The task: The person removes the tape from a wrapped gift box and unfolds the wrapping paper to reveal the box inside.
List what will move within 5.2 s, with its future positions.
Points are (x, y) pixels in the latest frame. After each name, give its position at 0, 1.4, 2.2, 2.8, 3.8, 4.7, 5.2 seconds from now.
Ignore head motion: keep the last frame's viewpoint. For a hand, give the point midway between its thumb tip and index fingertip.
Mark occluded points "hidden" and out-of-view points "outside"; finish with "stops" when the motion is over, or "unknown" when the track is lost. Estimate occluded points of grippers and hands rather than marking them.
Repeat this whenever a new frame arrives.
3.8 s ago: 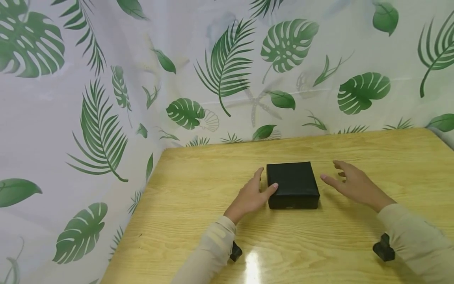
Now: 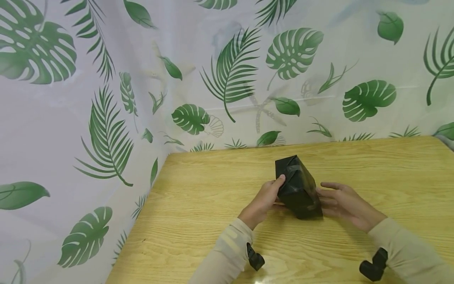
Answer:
left hand: (289, 176) (284, 180) (285, 174) (306, 183) stops

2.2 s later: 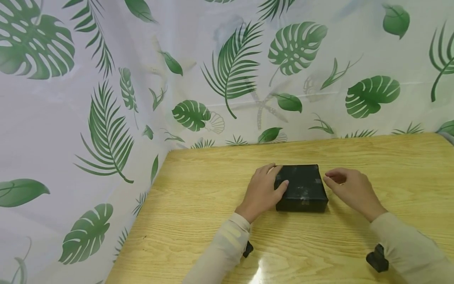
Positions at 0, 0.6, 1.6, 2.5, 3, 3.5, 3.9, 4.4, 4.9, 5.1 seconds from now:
left hand: (287, 171) (308, 180) (311, 180) (311, 181) (311, 181) (311, 181) (311, 181) (314, 181) stops

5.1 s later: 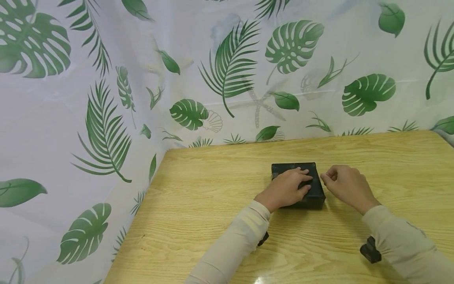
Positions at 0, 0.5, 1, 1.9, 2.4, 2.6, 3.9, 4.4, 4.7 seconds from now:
right hand: (322, 174) (324, 174) (325, 175) (323, 169) (308, 171) (304, 176) (302, 181) stops

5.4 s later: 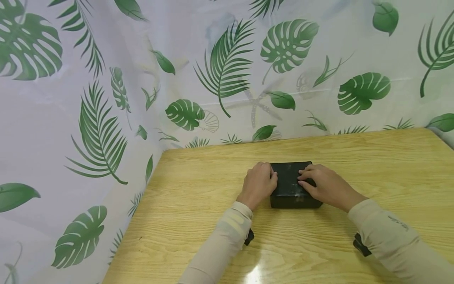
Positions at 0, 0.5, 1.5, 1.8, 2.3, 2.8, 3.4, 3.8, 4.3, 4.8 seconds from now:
left hand: (277, 174) (275, 174) (269, 173) (269, 173) (267, 172) (269, 170) (266, 173) (265, 172) (267, 171) (294, 190)

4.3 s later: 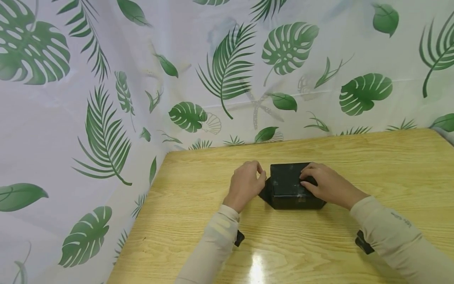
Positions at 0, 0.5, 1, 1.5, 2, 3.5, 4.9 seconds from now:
left hand: (269, 172) (297, 191) stops
right hand: (301, 180) (302, 179) (299, 191) (300, 191) (303, 193) stops

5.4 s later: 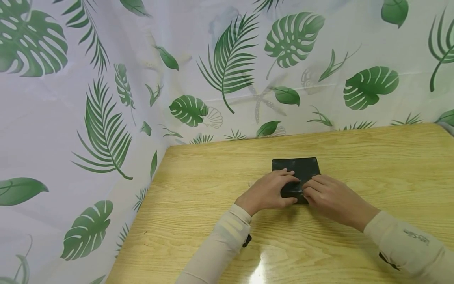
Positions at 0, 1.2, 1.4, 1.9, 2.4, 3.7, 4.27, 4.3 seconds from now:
right hand: (306, 190) (307, 188) (307, 187) (308, 187) (308, 185) (309, 196) (308, 207) (308, 208)

